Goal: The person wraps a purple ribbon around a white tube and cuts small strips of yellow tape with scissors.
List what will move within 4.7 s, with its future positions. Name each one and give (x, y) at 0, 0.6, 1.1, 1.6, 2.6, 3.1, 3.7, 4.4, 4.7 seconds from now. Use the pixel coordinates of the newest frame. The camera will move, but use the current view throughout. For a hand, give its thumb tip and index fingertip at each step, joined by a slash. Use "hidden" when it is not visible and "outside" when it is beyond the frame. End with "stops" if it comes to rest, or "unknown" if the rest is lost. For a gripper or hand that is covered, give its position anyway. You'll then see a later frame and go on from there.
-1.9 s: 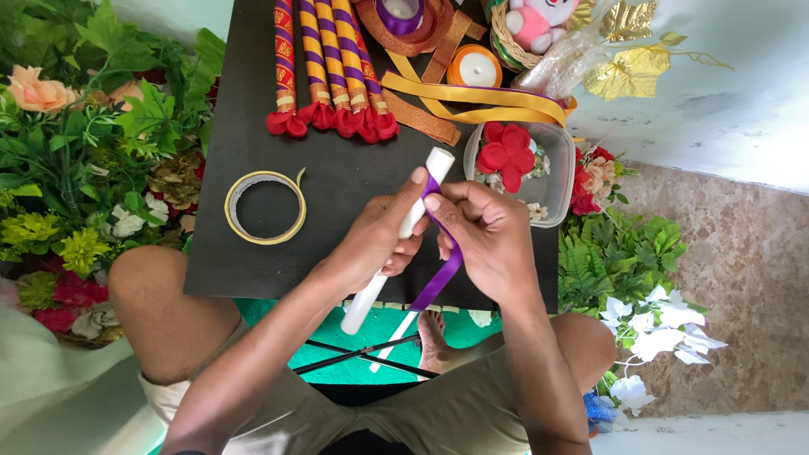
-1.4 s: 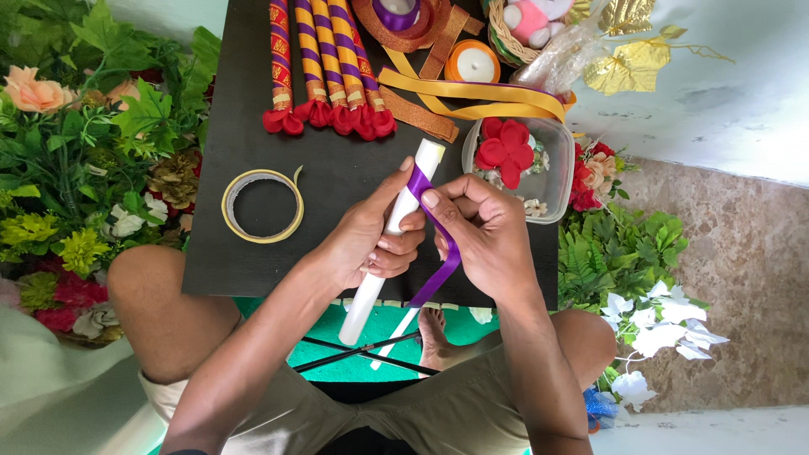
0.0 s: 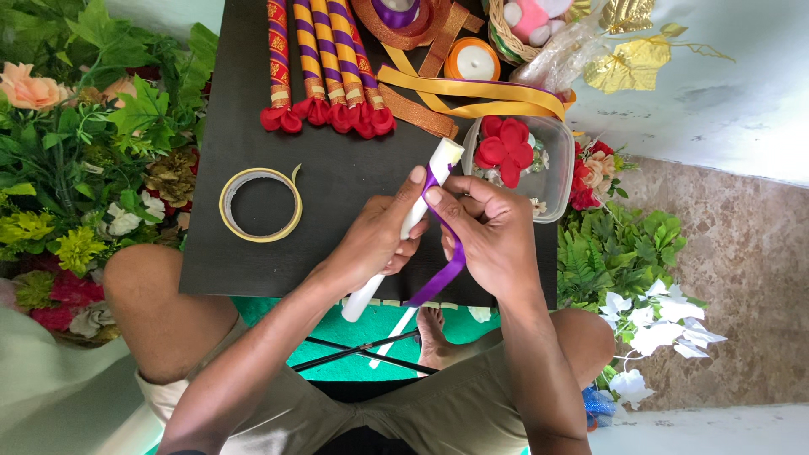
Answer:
white tube: (402, 230) (393, 230) (396, 235) (401, 230) (393, 222) (393, 228) (405, 216) stops
left hand: (418, 168)/(416, 235) (403, 151)/(403, 224) (405, 161)/(400, 230) (409, 157)/(425, 233) (405, 151)/(404, 222) (405, 157)/(400, 228) (424, 174)/(424, 231) (406, 156)/(407, 222) (407, 159)/(407, 226)

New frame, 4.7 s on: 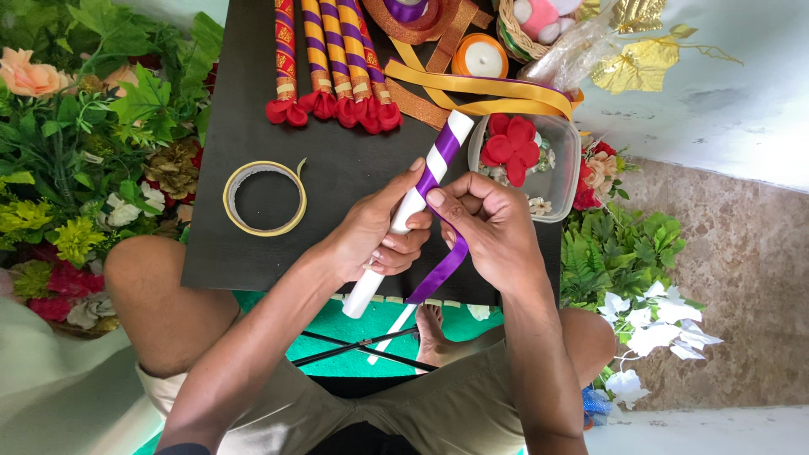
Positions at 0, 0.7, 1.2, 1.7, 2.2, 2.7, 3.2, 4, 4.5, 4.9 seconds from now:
white tube: (407, 215) (415, 210) (412, 200) (411, 202) (413, 209) (423, 199) (414, 191) (416, 202) (431, 188) (421, 179)
left hand: (416, 155)/(414, 223) (426, 161)/(437, 228) (418, 156)/(417, 219) (414, 152)/(415, 219) (414, 160)/(407, 227) (428, 168)/(431, 230) (414, 151)/(415, 217) (415, 157)/(407, 224) (430, 165)/(430, 229) (418, 156)/(416, 217)
right hand: (431, 194)/(430, 205) (432, 190)/(427, 191) (428, 189)/(426, 198) (430, 191)/(429, 203) (428, 199)/(430, 197) (435, 186)/(431, 190) (430, 189)/(427, 198) (430, 198)/(428, 192) (440, 186)/(434, 186) (433, 188)/(430, 195)

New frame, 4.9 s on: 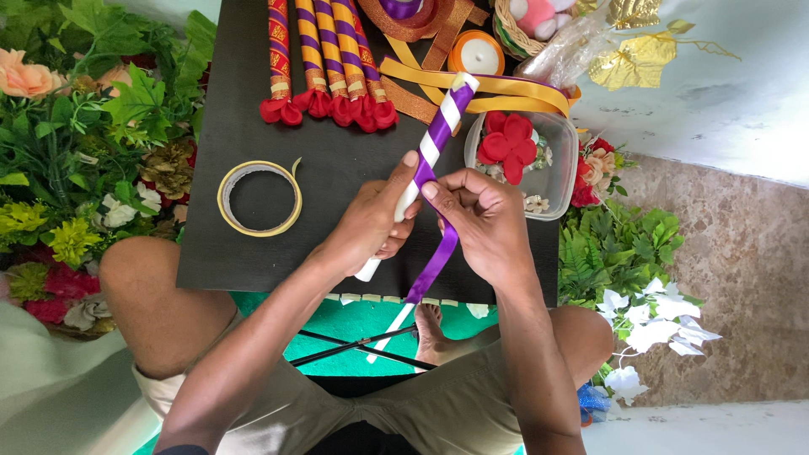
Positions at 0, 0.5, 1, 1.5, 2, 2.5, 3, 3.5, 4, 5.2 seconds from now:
white tube: (416, 178) (416, 181) (421, 187) (427, 181) (423, 169) (421, 175) (424, 177) (428, 167) (420, 161) (443, 162)
purple satin ribbon: (446, 224) (446, 222) (445, 223) (442, 210) (427, 180) (422, 181) (422, 183) (428, 174) (418, 172) (440, 164)
left hand: (413, 155)/(412, 216) (408, 151)/(410, 215) (412, 154)/(407, 223) (419, 159)/(425, 231) (411, 157)/(412, 219) (402, 160)/(410, 217) (409, 153)/(413, 224) (416, 161)/(418, 220) (404, 147)/(411, 212) (425, 167)/(427, 225)

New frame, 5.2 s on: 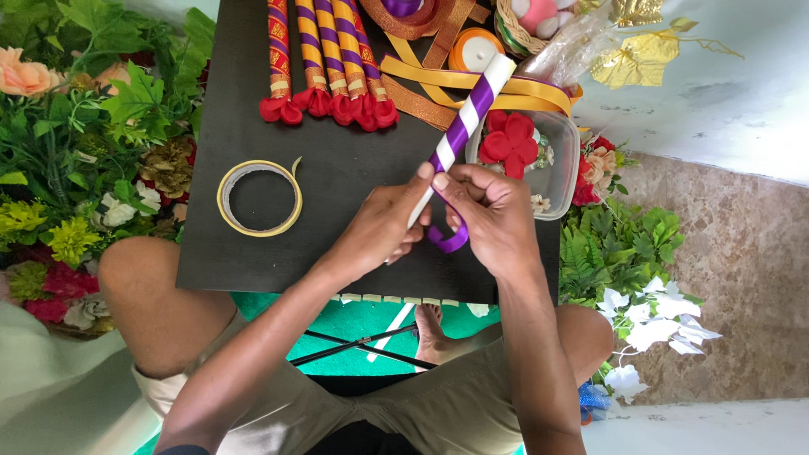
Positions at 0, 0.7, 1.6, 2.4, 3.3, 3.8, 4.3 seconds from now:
white tube: (444, 161) (431, 148) (433, 158) (438, 141) (437, 146) (447, 146) (424, 173)
purple satin ribbon: (441, 163) (423, 170) (422, 175) (431, 156) (424, 177) (434, 186) (424, 175)
left hand: (426, 166)/(428, 224) (404, 151)/(409, 210) (411, 159)/(399, 219) (417, 160)/(418, 216) (411, 154)/(407, 218) (430, 167)/(438, 178) (429, 202)/(424, 209)
right hand: (436, 179)/(431, 180) (431, 184)/(429, 196) (427, 191)/(420, 183) (427, 185)/(427, 188) (429, 189)/(430, 193) (437, 194)/(431, 197) (424, 217)/(426, 220)

